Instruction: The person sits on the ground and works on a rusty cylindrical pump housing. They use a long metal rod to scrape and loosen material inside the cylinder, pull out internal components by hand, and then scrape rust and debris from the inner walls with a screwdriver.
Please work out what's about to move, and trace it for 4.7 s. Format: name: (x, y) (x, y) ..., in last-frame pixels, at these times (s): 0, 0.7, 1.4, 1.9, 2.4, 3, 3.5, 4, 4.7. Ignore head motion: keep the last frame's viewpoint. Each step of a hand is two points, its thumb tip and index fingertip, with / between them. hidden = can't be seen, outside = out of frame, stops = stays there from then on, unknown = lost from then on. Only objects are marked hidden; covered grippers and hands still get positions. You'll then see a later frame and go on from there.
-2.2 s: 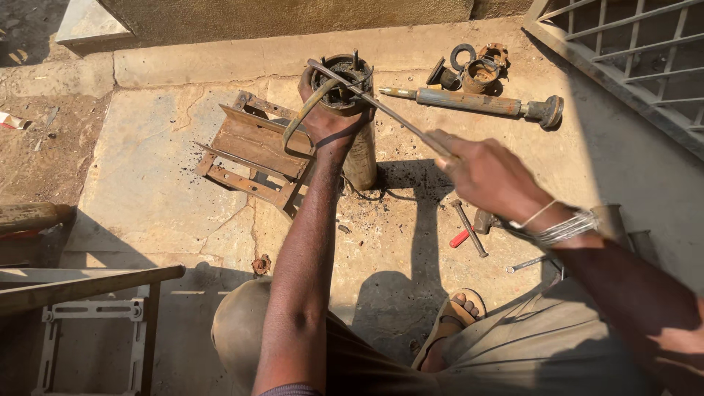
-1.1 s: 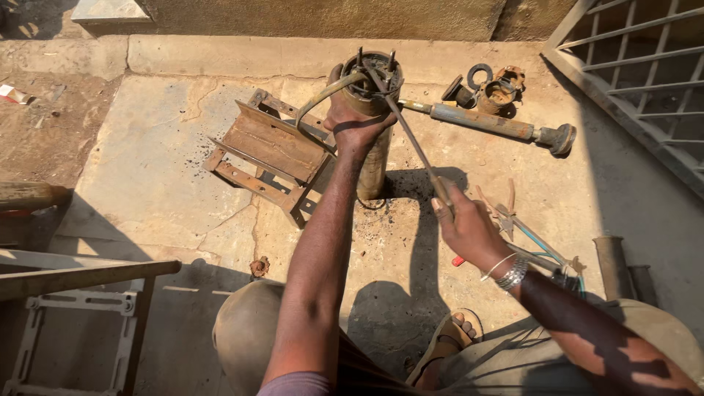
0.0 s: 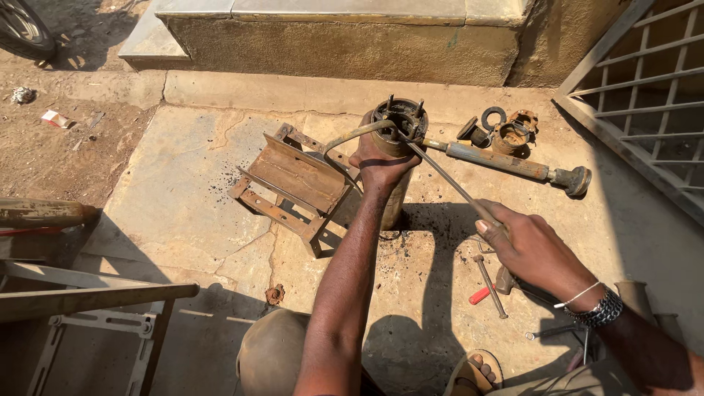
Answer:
long wooden-handled screwdriver: (456, 187) (471, 221) (545, 140) (527, 1) (518, 32) (532, 43) (521, 30) outside (496, 25)
left hand: (423, 151)/(382, 112) (422, 157)/(390, 116) (382, 148)/(373, 114) (377, 150)/(383, 139) (376, 151)/(388, 139) (377, 152)/(388, 137) (377, 153)/(389, 139) (380, 150)/(388, 138) (385, 150)/(387, 141)
right hand: (474, 226)/(477, 204) (491, 259)/(486, 265) (517, 201)/(506, 200) (496, 11)/(485, 54) (499, 28)/(484, 69) (517, 24)/(491, 69) (531, 35)/(525, 78) (443, 6)/(445, 49) (474, 58)/(481, 84)

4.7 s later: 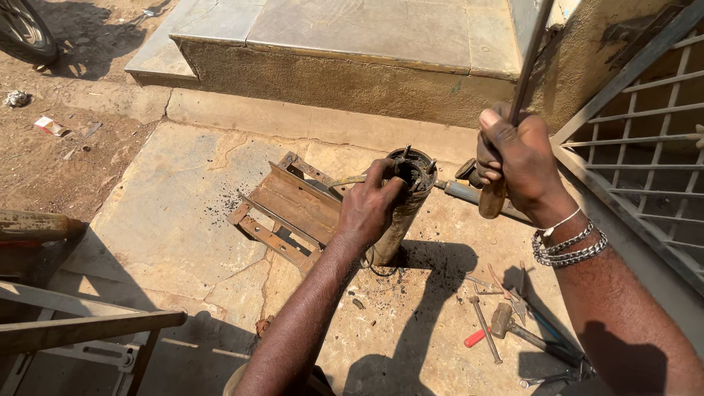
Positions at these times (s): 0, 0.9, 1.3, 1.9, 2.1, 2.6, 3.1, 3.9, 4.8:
long wooden-handled screwdriver: (519, 99) (473, 270) (541, 277) stops
left hand: (395, 192)/(398, 185) (401, 198)/(401, 188) (393, 157)/(374, 151) (387, 162)/(369, 165) (397, 154)/(379, 160) (405, 141)/(398, 154) (403, 139)/(399, 153) (401, 141)/(387, 147) (399, 147)/(387, 162)
right hand: (492, 122)/(498, 145) (488, 287)/(485, 269) (428, 209)/(431, 191) (417, 202)/(418, 191) (413, 203)/(418, 193) (412, 202)/(416, 190) (412, 204)/(416, 192) (413, 205)/(415, 190) (406, 202)/(420, 180)

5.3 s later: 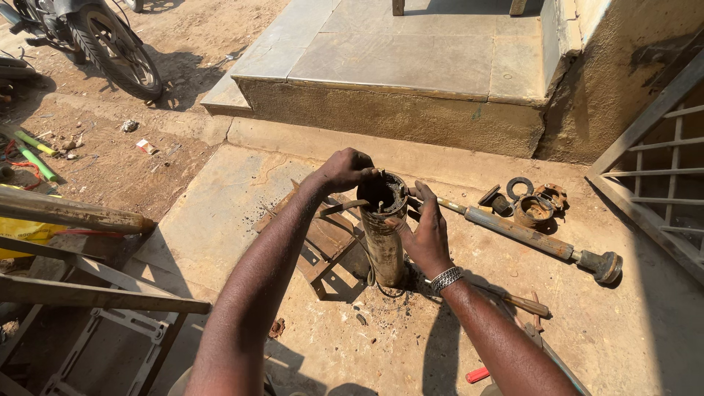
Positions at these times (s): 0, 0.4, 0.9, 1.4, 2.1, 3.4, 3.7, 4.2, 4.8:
long wooden-handled screwdriver: (498, 294) (498, 294) (498, 294) (498, 294) (497, 238) hidden (566, 370) stops
left hand: (386, 170)/(379, 173) (377, 174)/(373, 169) (375, 173)/(370, 169) (367, 174)/(360, 168) (382, 176)/(371, 172) (363, 181)/(362, 175) (331, 177)/(336, 175) (351, 193)/(351, 172) (342, 171)/(344, 167)
right hand: (388, 219)/(420, 181) (391, 221)/(414, 188) (453, 233)/(459, 214) (517, 324)/(526, 296) (497, 219)/(524, 197) (501, 314)/(522, 296) (451, 264)/(460, 242) (423, 290)/(424, 267) (415, 299)/(412, 278)

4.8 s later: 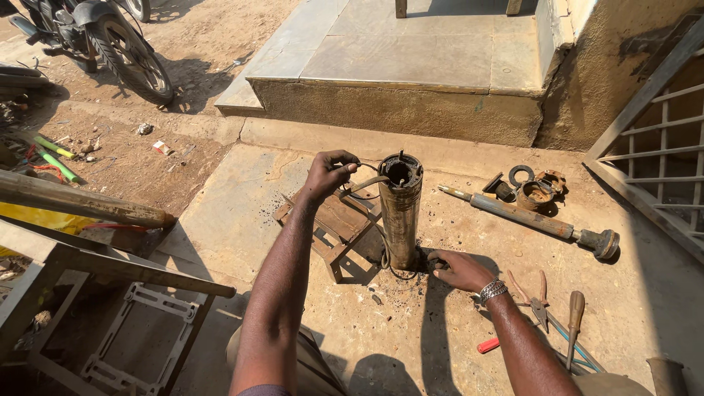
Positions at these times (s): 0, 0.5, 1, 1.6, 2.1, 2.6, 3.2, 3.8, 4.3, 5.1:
round end cap with studs: (400, 172) (400, 172) (400, 172) (400, 172) (400, 172) (400, 171) (395, 163) (387, 170) (379, 170) (343, 200)
thin black O-ring: (362, 180) (363, 217) (408, 256) (501, 230) (577, 208) stops
flat pump power cable: (344, 192) (344, 192) (344, 192) (344, 192) (344, 192) (344, 192) (344, 192) (344, 192) (344, 192) (377, 188)
left hand: (364, 152)/(365, 149) (370, 200)/(373, 200) (360, 199)/(362, 191) (350, 192)/(349, 180) (364, 183)/(362, 170) (384, 164)/(385, 161) (380, 165)/(378, 155) (402, 215)/(380, 145) (407, 180)/(371, 144) (361, 196)/(326, 180)
right hand: (430, 272)/(426, 255) (391, 254)/(399, 225) (397, 238)/(393, 237) (546, 231)/(557, 223) (465, 195)/(465, 177) (393, 189)/(413, 162) (383, 186)/(400, 156) (396, 196)/(410, 153) (411, 197)/(404, 169) (407, 197)/(408, 184)

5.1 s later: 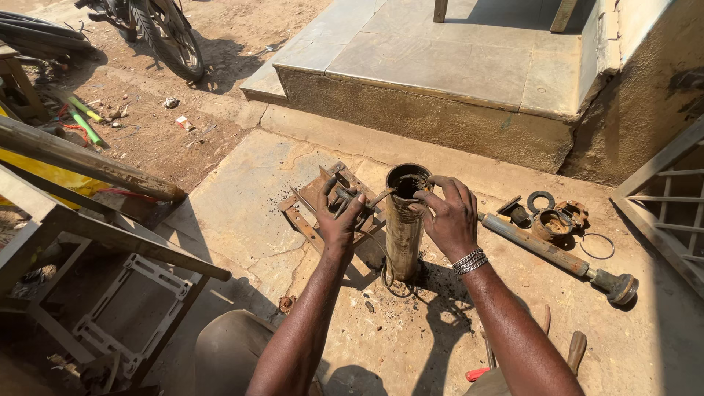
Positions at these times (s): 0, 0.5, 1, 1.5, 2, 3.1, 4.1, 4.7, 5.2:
round end cap with studs: (347, 202) (357, 189) (340, 179) (327, 175) (314, 167) (236, 170) (385, 266) (507, 290) (541, 188)
flat pump power cable: (382, 196) (372, 202) (363, 193) (352, 188) (318, 166) (392, 112) (320, 216) stops
left hand: (366, 200)/(334, 179) (378, 205)/(363, 162) (354, 190)/(342, 156) (333, 189)/(329, 145) (314, 181)/(300, 135) (226, 174)/(214, 146) (369, 288)/(368, 203) (394, 333)/(416, 284) (403, 229)/(376, 176)
right hand: (414, 209)/(417, 195) (384, 201)/(381, 188) (382, 191)/(387, 187) (389, 180)/(397, 181) (337, 173)/(343, 172) (333, 147)/(352, 146) (365, 273)/(362, 252) (503, 282)/(502, 281) (479, 199)/(471, 191)

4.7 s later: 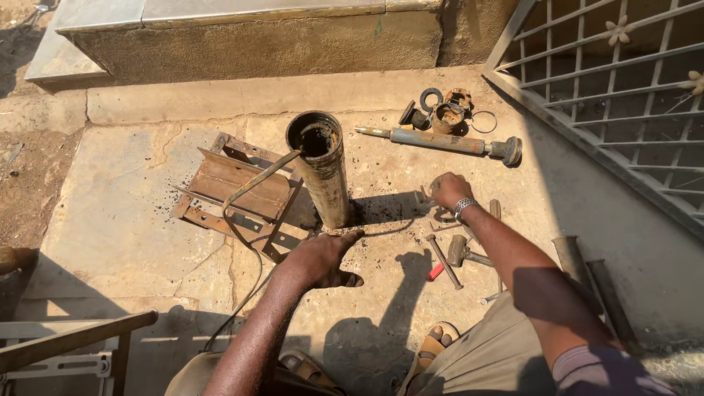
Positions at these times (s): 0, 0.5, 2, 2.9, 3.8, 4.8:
rusty cylindrical pump housing: (323, 171) (323, 171) (334, 237) (312, 196) (331, 192) (327, 188)
round end cap with studs: (432, 192) (432, 87) stops
red-handled screwdriver: (437, 271) (437, 271) (437, 271) (437, 271) (437, 271) (428, 255)
left hand: (361, 287)/(361, 231) (327, 185)/(272, 138) (330, 284)/(317, 225) (341, 223)/(285, 169) (364, 212)/(282, 163) (367, 204)/(286, 149)
right hand: (430, 189)/(428, 188) (388, 124)/(376, 117) (356, 242)/(340, 225) (454, 249)/(449, 236) (439, 267)/(423, 262) (425, 258)/(423, 249)

